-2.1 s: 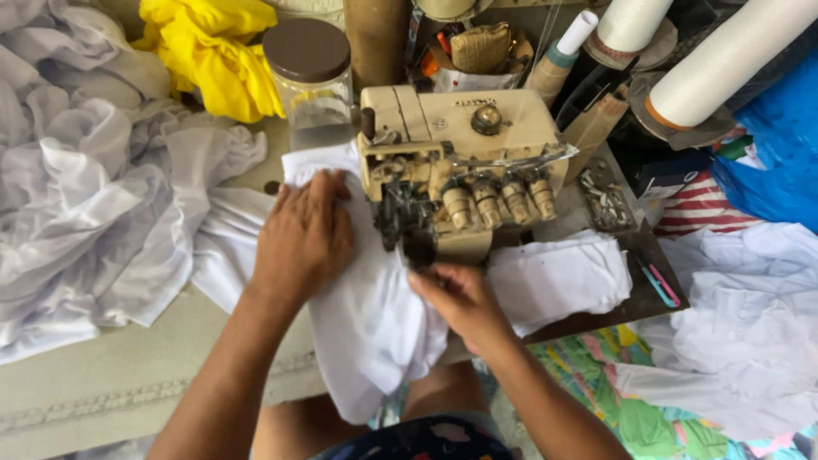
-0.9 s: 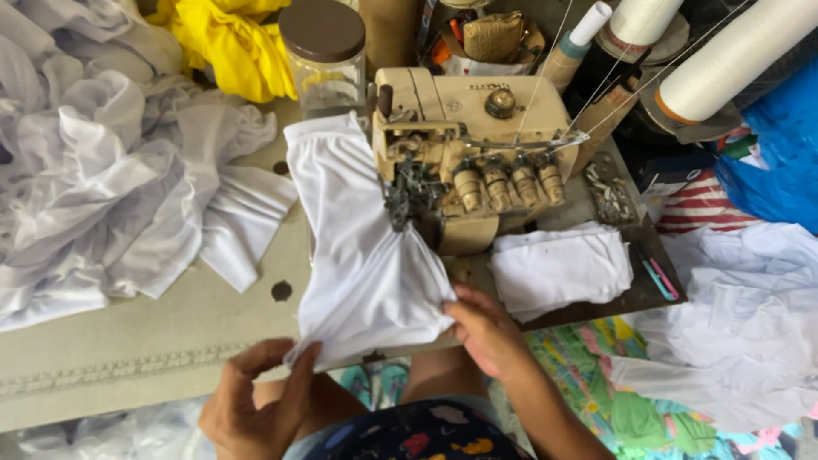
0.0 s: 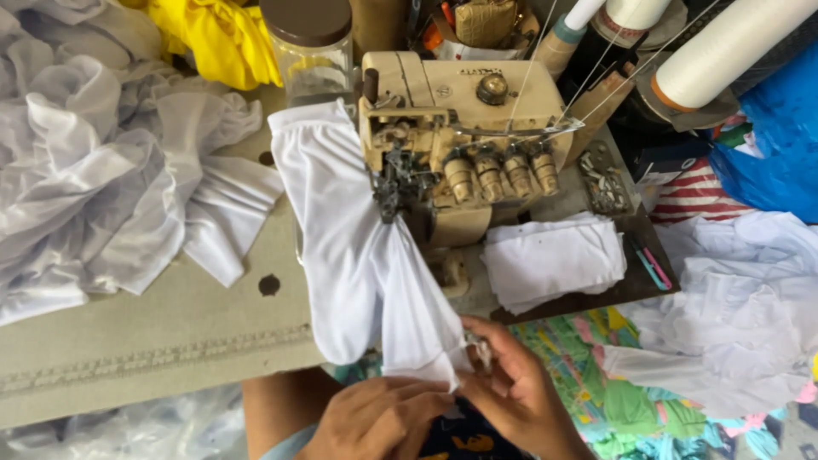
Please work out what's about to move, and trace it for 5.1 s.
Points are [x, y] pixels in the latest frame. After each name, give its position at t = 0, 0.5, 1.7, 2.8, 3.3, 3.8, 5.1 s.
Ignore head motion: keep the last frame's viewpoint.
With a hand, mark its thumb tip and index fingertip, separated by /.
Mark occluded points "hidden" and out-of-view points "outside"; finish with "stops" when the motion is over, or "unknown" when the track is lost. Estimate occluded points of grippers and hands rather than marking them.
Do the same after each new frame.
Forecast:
white fabric garment piece: [360, 256] [366, 250] [350, 225] [335, 331] [540, 358] hidden hidden
white fabric garment piece: hidden hidden hidden hidden hidden [8, 218] [401, 376]
left hand: [433, 419]/[442, 400] [451, 402]/[438, 393] [303, 214]/[300, 192] [386, 365]/[399, 330] outside outside [340, 339]/[342, 312]
right hand: [455, 378]/[455, 324] [481, 360]/[486, 309] [420, 345]/[412, 340] [421, 276]/[418, 272] [645, 320]/[646, 275] unknown

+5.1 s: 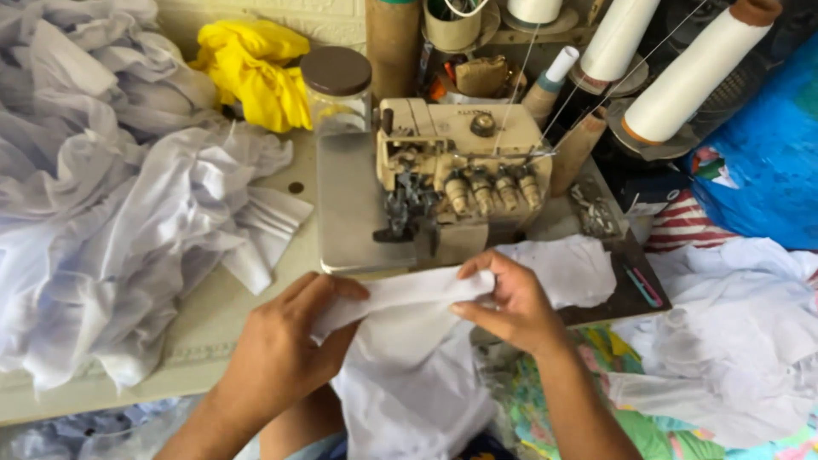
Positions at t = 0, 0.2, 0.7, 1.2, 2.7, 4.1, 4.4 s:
white fabric garment piece: [409, 358] [408, 341] [403, 334] [402, 341] [386, 300] [393, 323] [400, 320]
left hand: [359, 318]/[362, 295] [353, 319]/[361, 310] [337, 367]/[330, 360] [426, 302]/[428, 294] [366, 316]/[349, 315] [401, 378]/[405, 372] [410, 282]/[407, 248]
right hand: [456, 306]/[462, 278] [465, 295]/[465, 289] [450, 278]/[445, 274] [430, 294]/[427, 295] [428, 287]/[431, 286] [419, 379]/[416, 377] [415, 376]/[419, 381]

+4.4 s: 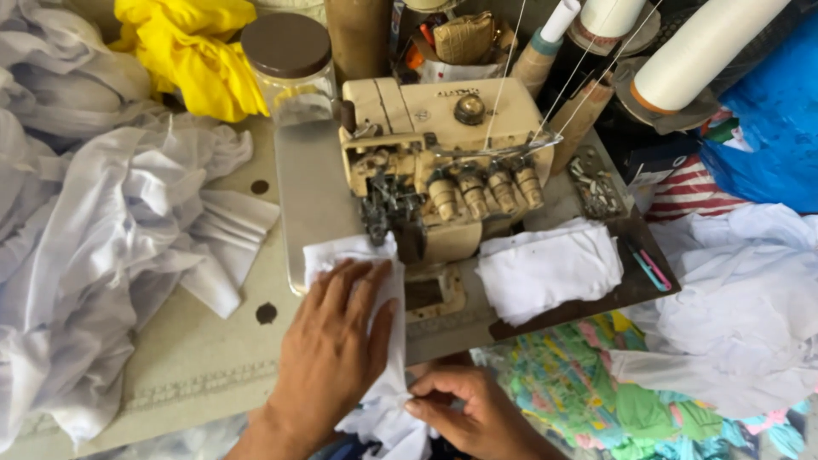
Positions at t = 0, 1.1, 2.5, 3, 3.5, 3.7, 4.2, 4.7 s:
white fabric garment piece: [383, 345] [349, 269] [365, 274] [345, 277] [331, 237] [320, 211] [281, 230] [373, 346]
left hand: [392, 304]/[386, 264] [326, 235]/[303, 214] [407, 320]/[434, 340] [299, 299]/[274, 291] [272, 231]/[280, 214] [254, 205]/[252, 185] [257, 318]/[263, 302] [304, 379]/[313, 352]
right hand: [406, 404]/[410, 408] [399, 260]/[407, 279] [499, 332]/[505, 271] [448, 389]/[436, 380] [406, 337]/[398, 327] [395, 286]/[388, 274] [394, 344]/[381, 291] [461, 271]/[454, 266]

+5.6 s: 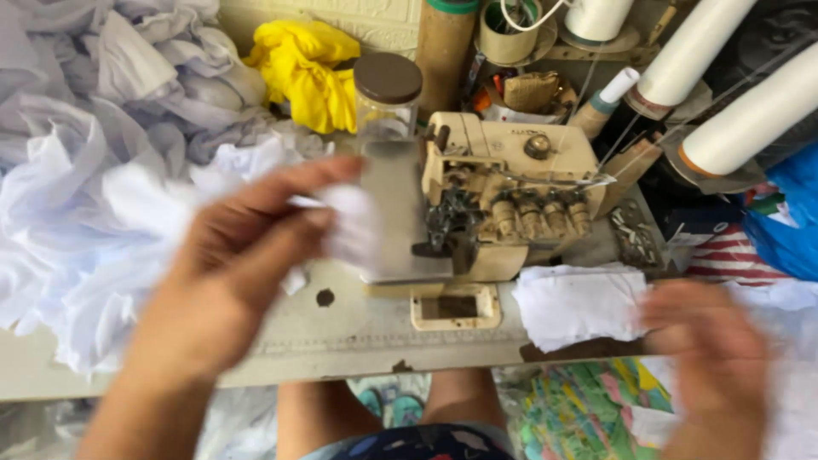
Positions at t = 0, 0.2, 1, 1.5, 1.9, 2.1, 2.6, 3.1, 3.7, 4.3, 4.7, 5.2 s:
white fabric garment piece: [335, 224] [435, 272] [460, 377] [436, 354] [436, 356] [442, 357] [436, 346] [427, 319] [422, 309] [412, 329] [415, 332] [429, 333]
left hand: [315, 219]/[351, 175] [448, 288]/[474, 226] [386, 350]/[419, 350] [359, 359]/[378, 346] [380, 403]/[362, 396] [403, 438]/[431, 428] [450, 324]/[442, 319] [426, 278]/[402, 273] [409, 253]/[391, 250] [410, 414]/[409, 406] [443, 455]/[439, 447] [443, 307]/[449, 280]
right hand: [673, 327]/[666, 311] [448, 377]/[491, 278] [539, 325]/[533, 307] [484, 318]/[476, 311] [475, 305]/[476, 300] [455, 310]/[453, 305] [459, 324]/[451, 320] [466, 262]/[461, 262] [462, 254]/[463, 252] [447, 375]/[456, 375] [443, 400]/[442, 399] [446, 398]/[447, 397]

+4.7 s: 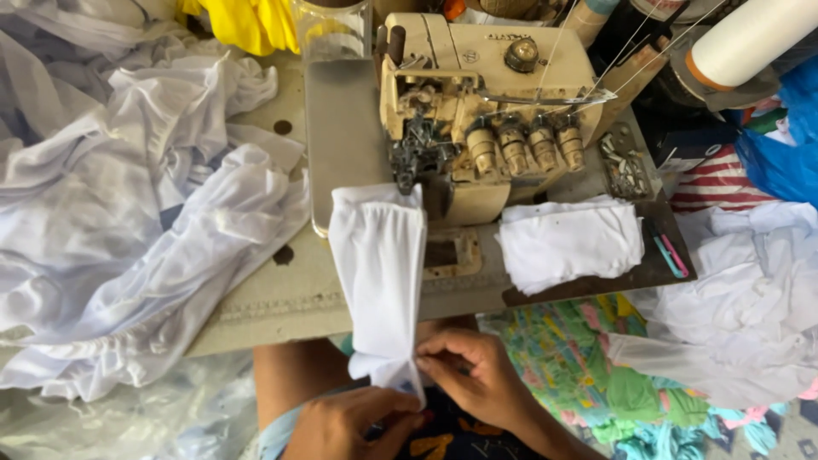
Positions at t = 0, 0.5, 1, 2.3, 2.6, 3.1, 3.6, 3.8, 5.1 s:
white fabric garment piece: [383, 291] [397, 294] [399, 270] [385, 223] [389, 222] [399, 227] [375, 239] [372, 232] [366, 275]
left hand: [420, 418]/[415, 410] [409, 267]/[415, 235] [408, 233]/[398, 189] [418, 370]/[416, 354] [456, 370]/[472, 344] [415, 259]/[450, 288] [332, 252]/[304, 242] [321, 236]/[333, 234] [405, 341]/[421, 311]
right hand: [418, 361]/[417, 359] [420, 360]/[423, 358] [428, 315]/[428, 320] [465, 332]/[476, 310] [478, 340]/[481, 299] [532, 299]/[546, 284] [451, 360]/[447, 355] [443, 353]/[438, 349] [434, 256]/[430, 251]

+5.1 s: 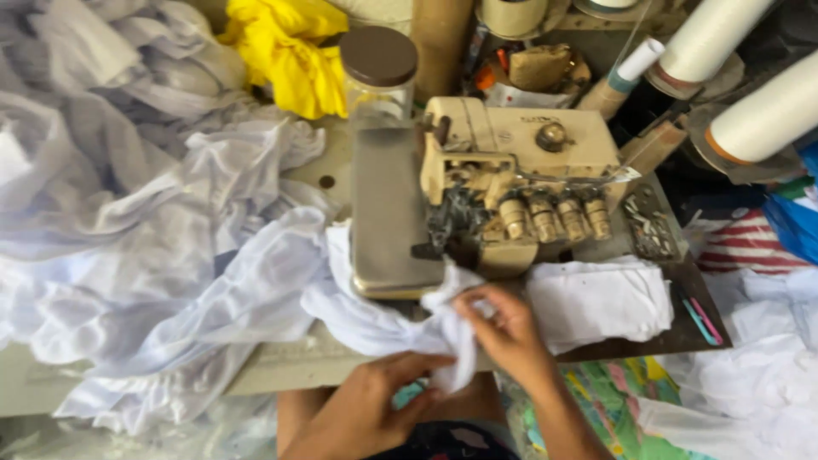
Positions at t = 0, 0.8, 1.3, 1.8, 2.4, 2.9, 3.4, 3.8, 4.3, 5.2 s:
white fabric garment piece: [396, 326] [716, 405] hidden hidden hidden hidden hidden hidden hidden hidden
white fabric garment piece: [236, 294] [237, 296] [261, 243] [468, 394] [456, 423] [437, 376] [441, 362] [448, 368] [442, 353] [419, 320]
left hand: [432, 395]/[449, 366] [171, 371]/[155, 364] [185, 171]/[217, 89] [456, 377]/[487, 298] [405, 435]/[441, 402] [376, 394]/[389, 372] [362, 416]/[390, 387] outside [454, 328]/[454, 321] [412, 239]/[388, 244]
right hand: [461, 310]/[457, 304] [789, 387]/[779, 346] [735, 315]/[748, 282] [503, 342]/[499, 332] [501, 409]/[502, 345] [496, 342]/[490, 332] [493, 310]/[484, 302] [464, 308]/[458, 300] [477, 318]/[462, 319] [457, 241]/[462, 237]

